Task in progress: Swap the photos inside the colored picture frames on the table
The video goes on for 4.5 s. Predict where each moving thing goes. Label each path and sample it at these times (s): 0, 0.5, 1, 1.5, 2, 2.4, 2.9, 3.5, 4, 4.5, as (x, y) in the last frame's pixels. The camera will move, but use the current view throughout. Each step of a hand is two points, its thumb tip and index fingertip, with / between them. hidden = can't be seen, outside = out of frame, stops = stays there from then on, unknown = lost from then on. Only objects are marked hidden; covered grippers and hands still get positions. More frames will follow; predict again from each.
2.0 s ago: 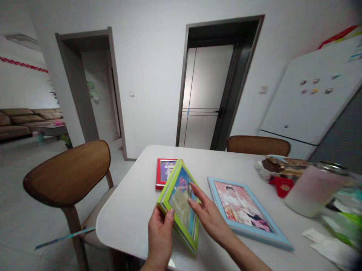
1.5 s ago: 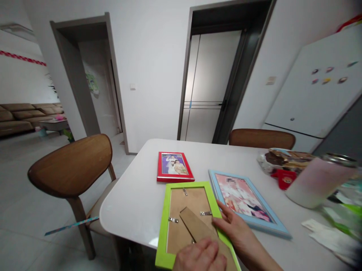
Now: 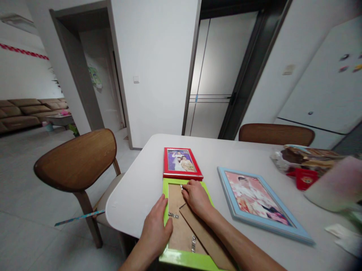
lime green picture frame: (188, 221) (187, 223) (188, 221) (189, 221) (191, 224) (191, 221) (193, 218) (202, 218) stops
brown backing board of the green frame: (184, 220) (186, 223) (189, 220) (189, 220) (189, 218) (148, 212) (137, 210) (133, 212) stops
blue photo of a woman in a yellow dress: hidden hidden hidden hidden hidden (192, 219) (192, 219) (194, 207) (164, 213) (167, 213)
left hand: (167, 220)/(168, 199) (166, 219)/(167, 198) (167, 218)/(168, 198) (166, 219)/(168, 198) (174, 212)/(171, 198) (139, 201)/(139, 203) (124, 203)/(123, 199) (217, 248)/(223, 216) (147, 229)/(145, 212) (153, 235)/(154, 216)
right hand: (184, 189)/(183, 191) (182, 191)/(178, 189) (176, 209)/(173, 209) (190, 240)/(184, 234) (195, 222)/(188, 211) (207, 209)/(205, 197) (215, 215)/(212, 197) (217, 205)/(220, 186) (223, 214)/(221, 202) (210, 212)/(207, 200)

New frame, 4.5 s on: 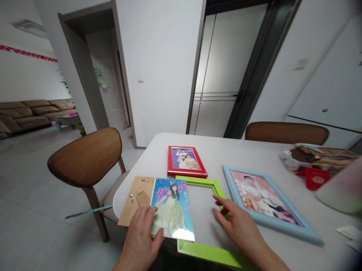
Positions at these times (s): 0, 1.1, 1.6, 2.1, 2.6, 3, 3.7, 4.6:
brown backing board of the green frame: (139, 199) (139, 199) (139, 199) (142, 202) (148, 203) (205, 213) (210, 210) (210, 212)
blue photo of a woman in a yellow dress: (171, 209) (211, 217) (205, 211) (201, 212) (203, 214) hidden hidden hidden
left hand: (158, 229)/(159, 211) (188, 224)/(180, 201) (189, 247)/(195, 223) (153, 237)/(157, 208) (135, 224)/(137, 206) (195, 246)/(193, 217) (204, 269)/(199, 242) (202, 265)/(197, 239)
right hand: (214, 209)/(211, 197) (225, 202)/(215, 191) (214, 196)/(206, 191) (198, 204)/(195, 194) (155, 227)/(153, 199) (226, 241)/(214, 215) (224, 208)/(218, 206) (215, 197)/(210, 194)

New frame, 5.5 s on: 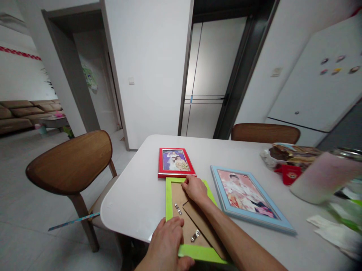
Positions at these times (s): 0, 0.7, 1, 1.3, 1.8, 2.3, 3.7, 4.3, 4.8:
lime green picture frame: (191, 216) (193, 216) (191, 215) (192, 213) (194, 216) (215, 198) (246, 193) stops
brown backing board of the green frame: (189, 215) (192, 212) (191, 212) (192, 212) (194, 214) (199, 183) hidden hidden hidden
blue photo of a woman in a yellow dress: hidden hidden hidden hidden hidden (219, 198) (246, 192) stops
red picture frame for the purple wedding photo: (176, 161) (176, 161) (176, 161) (176, 161) (176, 161) (176, 161) (175, 163) (191, 205) (185, 222)
brown backing board of the red frame: hidden hidden hidden hidden hidden hidden hidden (189, 203) (185, 220)
left hand: (192, 269)/(187, 237) (190, 269)/(185, 245) (189, 266)/(185, 245) (186, 265)/(184, 246) (188, 270)/(188, 246) unknown
right hand: (186, 182)/(186, 184) (178, 209)/(178, 216) (184, 215)/(178, 216) (207, 247)/(193, 247) (215, 230)/(204, 219) (227, 210)/(218, 197) (181, 182)/(177, 176) (219, 191)/(212, 177) (206, 217)/(203, 198)

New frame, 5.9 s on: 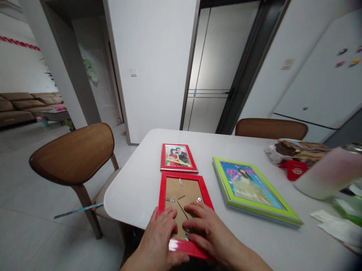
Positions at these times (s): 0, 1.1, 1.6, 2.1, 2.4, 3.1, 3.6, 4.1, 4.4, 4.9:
red picture frame for the purple wedding photo: (186, 211) (185, 212) (187, 211) (189, 213) (195, 213) (196, 210) (196, 210) stops
brown backing board of the red frame: (186, 208) (182, 208) (185, 206) (189, 204) (155, 195) (128, 200) stops
purple wedding photo with cream back: hidden hidden hidden hidden (193, 210) (196, 208) (176, 188) (161, 202) stops
left hand: (187, 265)/(179, 236) (189, 265)/(178, 239) (188, 264)/(178, 239) (174, 216)/(167, 193) (143, 193)/(137, 183) (152, 209)/(151, 192) (174, 217)/(175, 194) (146, 219)/(142, 202) (149, 222)/(146, 206) (159, 233)/(163, 209)
right hand: (193, 232)/(184, 227) (179, 187)/(177, 187) (187, 210)/(186, 200) (194, 211)/(188, 199) (200, 202)/(195, 192) (214, 203)/(216, 184) (211, 202)/(214, 185) (213, 207)/(211, 196) (212, 206)/(209, 196) (179, 200)/(180, 184)

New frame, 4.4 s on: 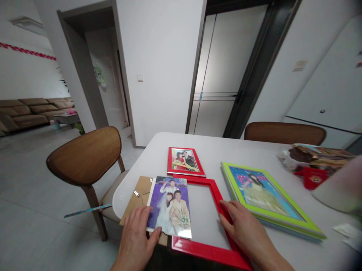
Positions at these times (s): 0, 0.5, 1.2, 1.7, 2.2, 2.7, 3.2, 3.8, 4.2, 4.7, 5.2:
brown backing board of the red frame: (139, 200) (139, 200) (139, 200) (139, 200) (139, 200) (149, 205) (204, 212) (212, 210) (211, 209) (207, 210) (207, 207)
purple wedding photo with cream back: (170, 207) (171, 206) (194, 196) (205, 211) (202, 212) (203, 213) hidden hidden hidden hidden hidden
left hand: (157, 225)/(154, 209) (167, 238)/(171, 213) (184, 202)/(184, 190) (189, 241)/(190, 215) (187, 238)/(189, 216) (132, 226)/(139, 205) (192, 242)/(193, 216) (207, 265)/(198, 232) (207, 266)/(198, 239) (203, 264)/(195, 238) (201, 263)/(194, 236)
right hand: (221, 212)/(218, 202) (187, 204)/(187, 189) (208, 196)/(201, 187) (216, 200)/(208, 188) (213, 199)/(213, 199) (148, 234)/(151, 208) (222, 238)/(212, 215) (222, 222)/(213, 210) (217, 210)/(214, 212) (215, 223)/(205, 215) (207, 231)/(195, 229)

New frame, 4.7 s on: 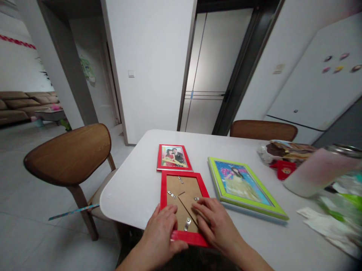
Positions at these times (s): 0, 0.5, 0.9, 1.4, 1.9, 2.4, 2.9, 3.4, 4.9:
red picture frame for the purple wedding photo: (186, 204) (186, 204) (184, 205) (183, 205) (185, 204) (186, 198) (229, 178) (247, 178) (246, 180)
purple wedding photo with cream back: hidden hidden hidden hidden hidden hidden (229, 177) (246, 176) (246, 179)
red picture frame with photo of a couple in red and black: (174, 157) (174, 157) (174, 157) (174, 157) (174, 157) (174, 157) (174, 157) (174, 157) (164, 187)
left hand: (187, 252)/(180, 230) (185, 251)/(180, 227) (184, 253)/(178, 228) (184, 254)/(178, 228) (183, 251)/(178, 227) (183, 237)/(176, 227) (217, 195)/(195, 167) (234, 191)/(223, 173) (151, 188)/(148, 177)
right hand: (199, 214)/(191, 208) (191, 222)/(181, 221) (174, 197)/(167, 199) (174, 197)/(166, 195) (180, 176)/(180, 179) (211, 182)/(206, 178) (236, 178)/(231, 168) (261, 176)/(259, 170) (180, 198)/(177, 183)

